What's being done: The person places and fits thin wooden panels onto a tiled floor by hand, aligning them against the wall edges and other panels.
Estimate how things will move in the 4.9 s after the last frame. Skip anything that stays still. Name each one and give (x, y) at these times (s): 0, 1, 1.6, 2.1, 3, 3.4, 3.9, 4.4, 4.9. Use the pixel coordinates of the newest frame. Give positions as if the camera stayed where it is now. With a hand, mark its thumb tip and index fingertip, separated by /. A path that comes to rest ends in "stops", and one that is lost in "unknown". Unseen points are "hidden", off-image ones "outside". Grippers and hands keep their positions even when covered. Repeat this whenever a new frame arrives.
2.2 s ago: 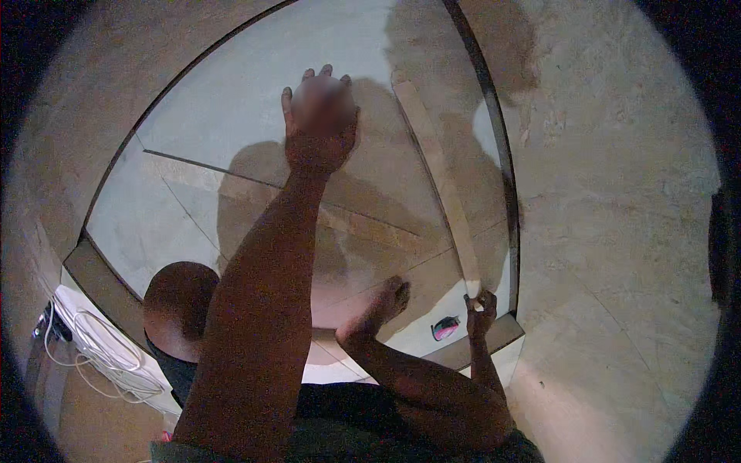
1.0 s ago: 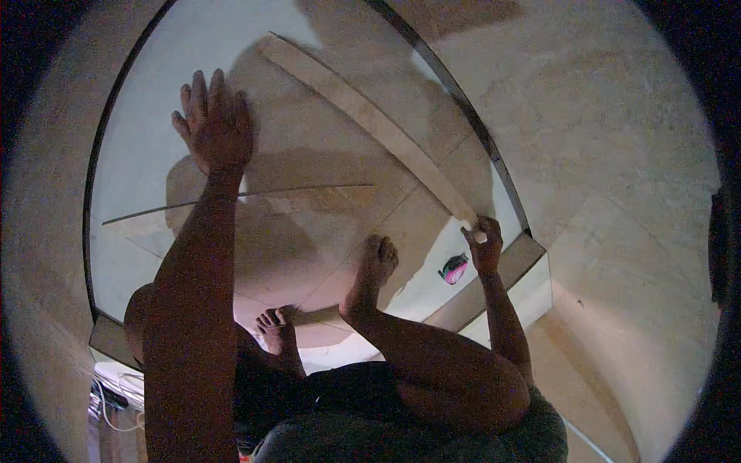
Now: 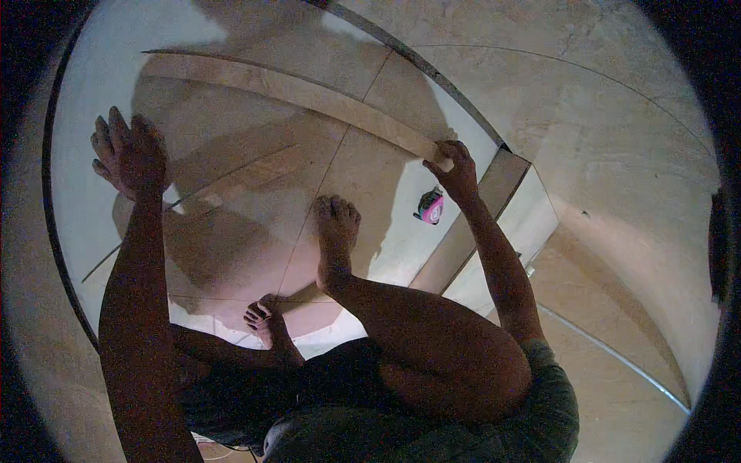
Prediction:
long beige strip panel: (307, 95) (297, 83) (322, 73) (281, 72) (239, 112) (208, 201) (189, 208) (195, 203) (197, 201)
left hand: (141, 117)/(117, 108) (137, 119)/(111, 113) (147, 111)/(120, 105) (143, 114)/(117, 106) (124, 156)/(91, 146) (199, 230)/(166, 193) (167, 238)/(151, 214) stops
right hand: (427, 163)/(440, 146) (429, 160)/(439, 145) (437, 161)/(446, 141) (392, 138)/(404, 114) (360, 144)/(371, 114) (276, 190)/(269, 160) (241, 200)/(231, 167) (295, 171)/(306, 152) (295, 167)/(311, 152)

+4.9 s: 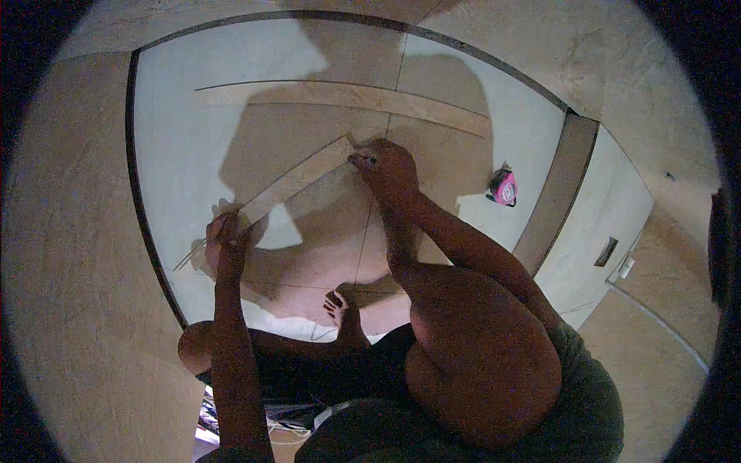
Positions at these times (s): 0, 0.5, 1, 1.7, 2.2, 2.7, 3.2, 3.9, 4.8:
long beige strip panel: (269, 198) (266, 203) (264, 207) (264, 205) (265, 201) (261, 207) (266, 199) (253, 190) (257, 188)
long beige strip panel: (351, 95) (351, 95) (351, 95) (351, 95) (351, 95) (351, 95) (359, 104) (360, 165) (592, 225)
left hand: (246, 231)/(234, 212) (252, 226)/(239, 209) (258, 222)/(244, 208) (259, 222)/(247, 209) (260, 220)/(247, 207) (254, 225)/(241, 207) (251, 226)/(236, 208) (238, 221)/(228, 208) (234, 218)/(231, 206)
right hand: (351, 160)/(368, 146) (359, 168)/(363, 154) (376, 158)/(376, 153) (373, 156)/(381, 156) (374, 158)/(387, 151) (368, 159)/(373, 153) (401, 122)/(407, 94) (429, 206)/(447, 184) (599, 217)/(584, 216)

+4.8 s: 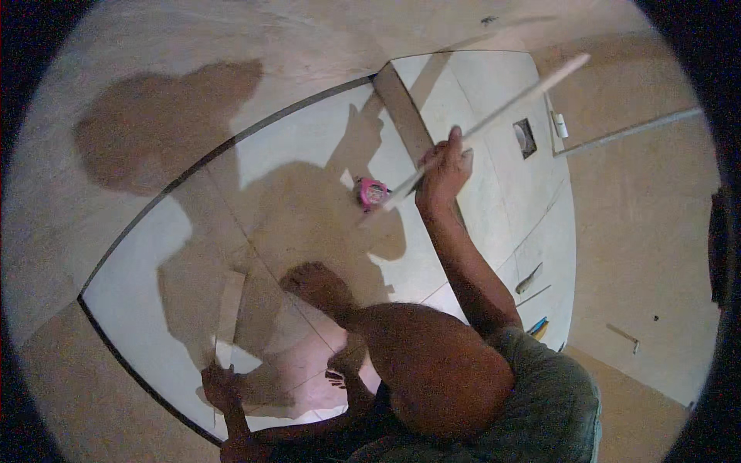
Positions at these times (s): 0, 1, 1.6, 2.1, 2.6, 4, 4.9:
long beige strip panel: (461, 142) (422, 91) (256, 171) (285, 149) (264, 142) (191, 245) (177, 259)
right hand: (452, 132)/(445, 145) (374, 184)/(394, 174) (294, 166)/(287, 153) (310, 147)/(295, 137) (305, 128)/(290, 120) (193, 241)/(195, 235) (178, 258)/(178, 254)

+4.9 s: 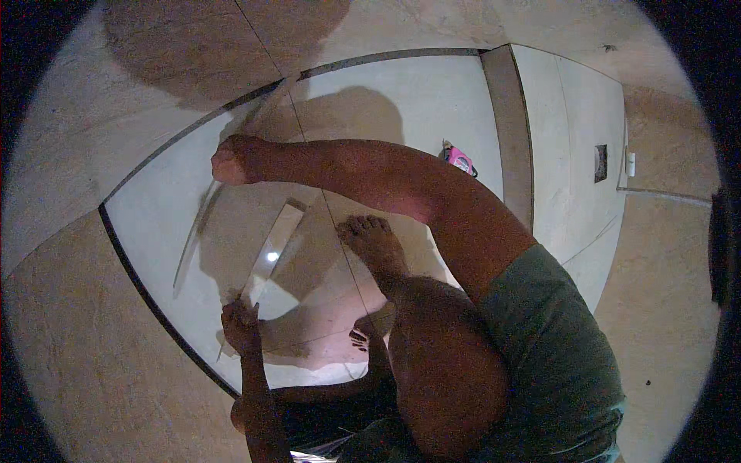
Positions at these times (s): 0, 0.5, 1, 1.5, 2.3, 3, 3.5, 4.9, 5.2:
long beige strip panel: (257, 278) (260, 280) (258, 281) (261, 279) (265, 273) (279, 227) (283, 216) (278, 224) (274, 229)
long beige strip panel: (220, 179) (237, 184) (223, 198) (571, 75) (563, 129) (545, 137) (561, 135) (550, 139) (550, 139)
left hand: (257, 309)/(240, 301) (257, 308)/(241, 299) (256, 304)/(242, 295) (258, 302)/(241, 294) (269, 284)/(253, 273) (286, 233)/(271, 220) (283, 236)/(266, 222) (242, 295)/(224, 284) (230, 311)/(214, 300)
right hand: (225, 178)/(226, 174) (258, 180)/(257, 175) (332, 158)/(306, 143) (469, 153)/(465, 136) (567, 134)/(575, 131) (547, 126)/(561, 123) (560, 122)/(574, 131) (382, 120)/(367, 107) (377, 121)/(367, 110)

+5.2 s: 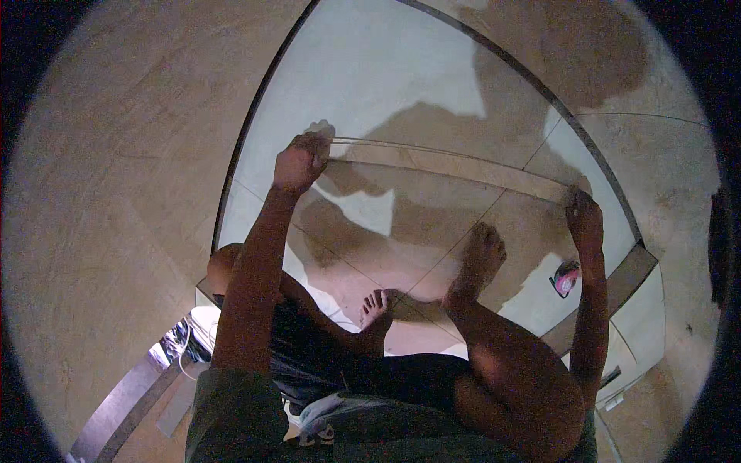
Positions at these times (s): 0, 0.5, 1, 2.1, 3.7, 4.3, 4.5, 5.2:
left hand: (321, 160)/(321, 137) (323, 160)/(324, 136) (320, 162)/(319, 137) (319, 163)/(321, 140) (324, 161)/(325, 139) (327, 175)/(283, 154) (330, 174)/(283, 158) (326, 181)/(281, 175)

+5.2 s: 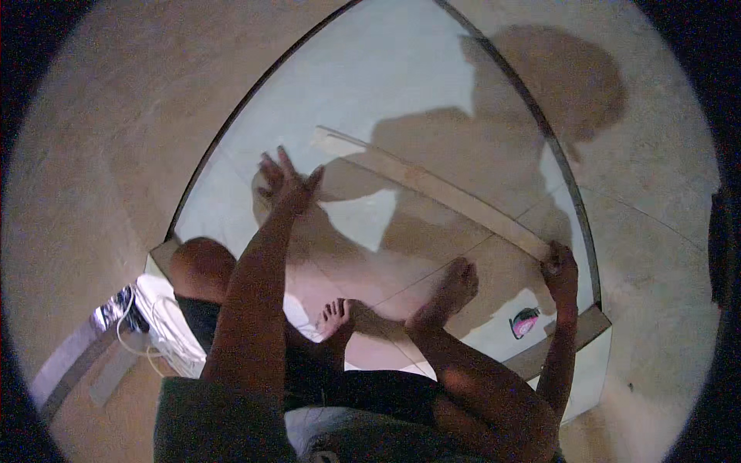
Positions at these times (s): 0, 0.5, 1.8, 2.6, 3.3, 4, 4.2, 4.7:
long beige strip panel: (442, 191) (445, 195) (416, 238) (421, 222) stops
long beige strip panel: (443, 185) (445, 189) (445, 189) (443, 165) (503, 75) (503, 91) stops
left hand: (325, 171)/(278, 150) (310, 172)/(270, 146) (328, 195)/(281, 146) stops
right hand: (546, 265)/(555, 243) (540, 257)/(554, 236) (512, 277)/(524, 258) (532, 253)/(538, 245) (552, 179)/(563, 172) (557, 190)/(564, 204) (558, 184)/(564, 199) (562, 187)/(569, 201)

